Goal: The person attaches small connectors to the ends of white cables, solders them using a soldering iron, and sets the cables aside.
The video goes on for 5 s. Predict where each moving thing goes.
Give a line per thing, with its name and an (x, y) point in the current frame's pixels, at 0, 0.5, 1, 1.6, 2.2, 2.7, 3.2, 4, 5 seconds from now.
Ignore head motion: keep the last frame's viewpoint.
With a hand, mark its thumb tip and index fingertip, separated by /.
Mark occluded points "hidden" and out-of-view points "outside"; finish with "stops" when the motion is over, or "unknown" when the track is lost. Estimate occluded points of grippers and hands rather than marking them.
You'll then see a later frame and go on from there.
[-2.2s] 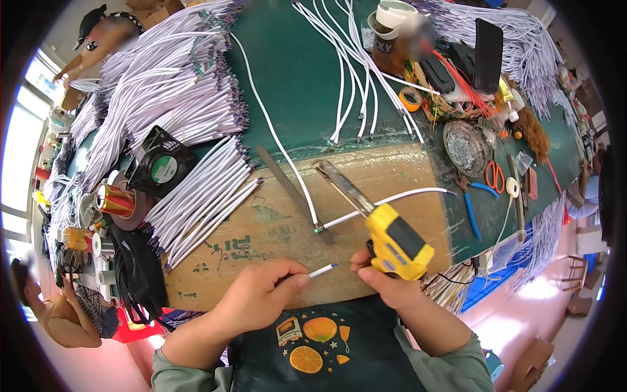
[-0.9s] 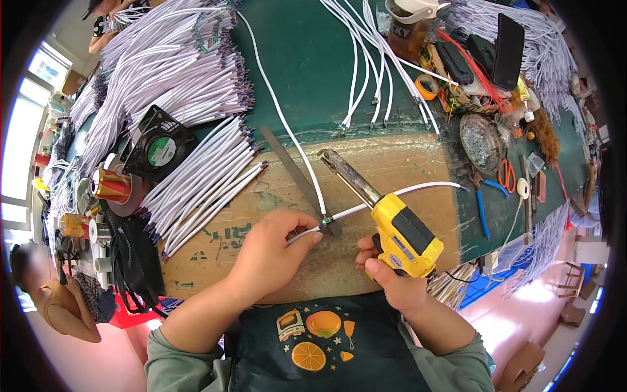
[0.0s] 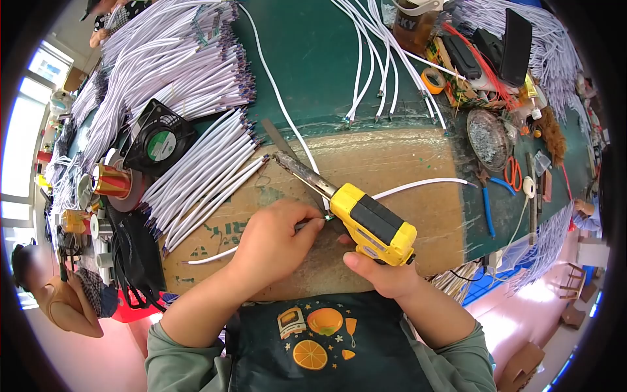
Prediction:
yellow soldering gun: (368, 220) (368, 223) (402, 246) (413, 283) (414, 281) (415, 281) (421, 279) (444, 279) (418, 269)
long white cable with connector: (281, 106) (281, 106) (281, 106) (281, 106) (281, 106) (281, 106) (288, 95) (342, 106) (309, 141)
short white cable with connector: (404, 186) (404, 186) (404, 186) (404, 186) (404, 186) (404, 186) (409, 186) (449, 201) (414, 197)
short white cable: (255, 243) (257, 245) (257, 250) (255, 251) (255, 250) (258, 249) (260, 248) (316, 294) (274, 245)
right hand: (348, 261)/(354, 210) (348, 263)/(352, 214) (373, 284)/(369, 242) (392, 306)/(391, 294) (388, 304)/(391, 303) (393, 305)/(391, 297) (398, 305)/(395, 304) (418, 309)/(417, 282) (406, 308)/(380, 253)

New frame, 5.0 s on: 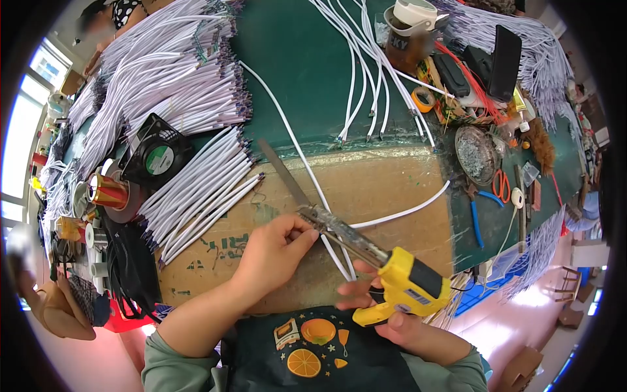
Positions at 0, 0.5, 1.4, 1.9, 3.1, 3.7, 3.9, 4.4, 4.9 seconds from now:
long white cable with connector: (304, 162) (301, 166) (302, 154) (307, 144) (302, 141) (301, 160) stops
short white cable with connector: (404, 213) (394, 198) (403, 196) (408, 197) (406, 198) (394, 199) stops
right hand: (397, 316)/(371, 267) (393, 314)/(382, 260) (402, 305)/(392, 303) (392, 307)/(393, 294) (386, 303)/(387, 293) (403, 307)/(398, 308) (402, 309)/(395, 305) (405, 308)/(391, 291) (407, 308)/(391, 286)

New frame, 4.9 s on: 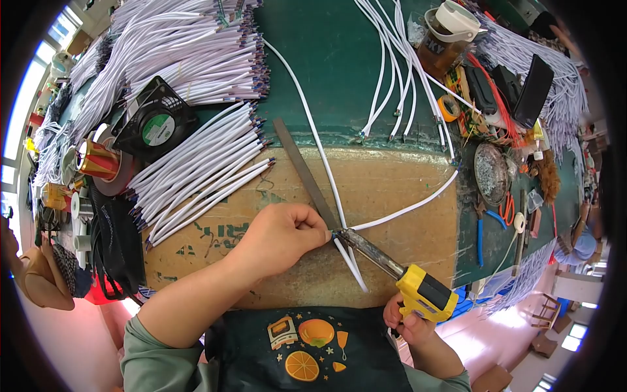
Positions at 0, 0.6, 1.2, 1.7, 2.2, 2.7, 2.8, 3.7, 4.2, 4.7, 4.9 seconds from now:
yellow soldering gun: (421, 290) (441, 282) hidden hidden (490, 265) stops
long white cable with connector: (321, 152) (323, 152) (343, 189) (93, 388) hidden hidden hidden hidden hidden hidden hidden
short white cable with connector: (409, 208) (413, 209) (429, 265) hidden hidden hidden hidden hidden hidden hidden hidden
short white cable: (274, 247) (274, 248) (301, 310) hidden hidden hidden hidden hidden hidden hidden hidden
left hand: (324, 236)/(321, 236) (327, 239)/(322, 236) (361, 314)/(355, 298) unknown
right hand: (411, 323)/(396, 297) (431, 314)/(414, 278) unknown

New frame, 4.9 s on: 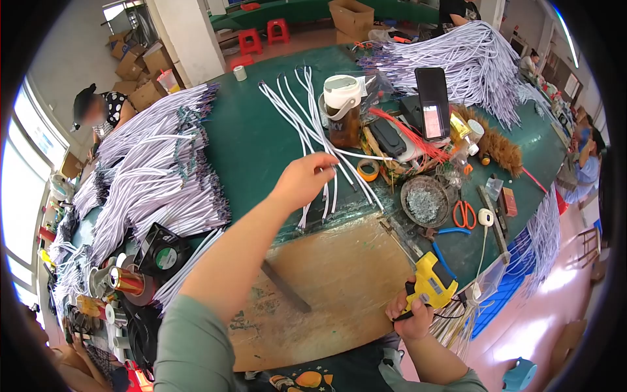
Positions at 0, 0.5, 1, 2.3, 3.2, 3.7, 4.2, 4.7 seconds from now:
yellow soldering gun: (433, 279) (431, 279) (431, 281) (428, 279) (425, 280) (348, 311) (341, 311) (340, 293)
long white cable with connector: (302, 142) (302, 147) (270, 172) (258, 217) (270, 220) stops
short white cable: hidden hidden hidden hidden (209, 301) (265, 347) (269, 349) (249, 333)
left hand: (332, 181)/(334, 172) (303, 206)/(293, 211) (238, 246)/(243, 251) (297, 304)/(293, 299) (235, 281)/(231, 280) (295, 340)/(295, 336) (303, 339)/(303, 338) (280, 317)/(278, 312)
right hand: (417, 302)/(410, 278) (416, 302)/(410, 277) (417, 299)/(409, 276) (417, 297)/(408, 275) (414, 298)/(407, 276) (323, 339)/(325, 319) (312, 337)/(313, 326) (317, 324)/(315, 302)

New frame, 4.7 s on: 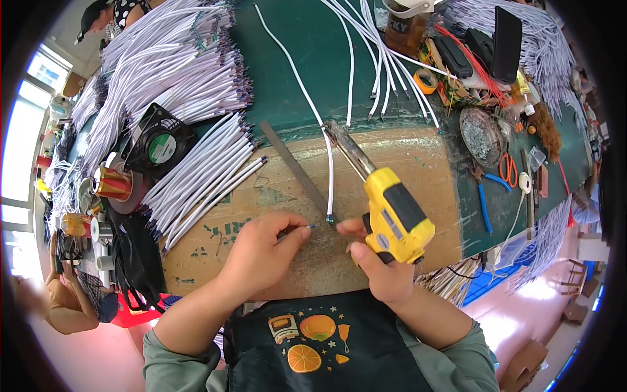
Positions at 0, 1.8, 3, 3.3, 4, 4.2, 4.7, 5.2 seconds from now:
yellow soldering gun: (395, 212) hidden (414, 287) (414, 285) (415, 283) (414, 282) (414, 281) (432, 274)
long white cable with connector: (312, 104) hidden (320, 118) (320, 118) (320, 118) (320, 118) (320, 118) (316, 106)
left hand: (306, 233)/(303, 226) (323, 230)/(320, 223) stops

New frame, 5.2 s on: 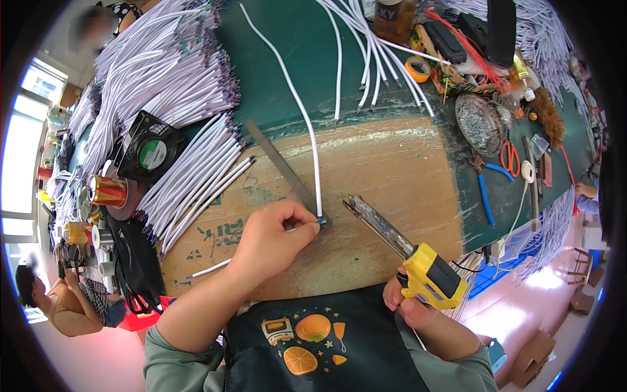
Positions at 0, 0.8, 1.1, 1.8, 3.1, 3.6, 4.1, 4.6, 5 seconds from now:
yellow soldering gun: (428, 273) (392, 249) (391, 243) (351, 181) (358, 226) (358, 214) (420, 260) (421, 271) (421, 270)
long white cable with connector: (299, 102) (335, 135) (337, 141) (329, 134) (334, 146) (335, 144) (342, 144) stops
short white cable: (255, 252) (256, 247) (259, 248) (259, 243) (264, 240) (262, 241) (268, 242) stops
left hand: (314, 230)/(311, 226) (307, 219)/(305, 216) (307, 219)/(304, 219) (307, 220)/(305, 221) (308, 220)/(307, 222) (307, 223)/(308, 225) (312, 219)/(311, 223) stops
right hand: (408, 306)/(399, 264) (364, 279)/(369, 244) (363, 284)/(361, 233) (335, 228)/(325, 189) (322, 277)/(333, 204) (330, 262)/(332, 199) (402, 304)/(389, 251) (402, 307)/(395, 273) (399, 305)/(396, 289)

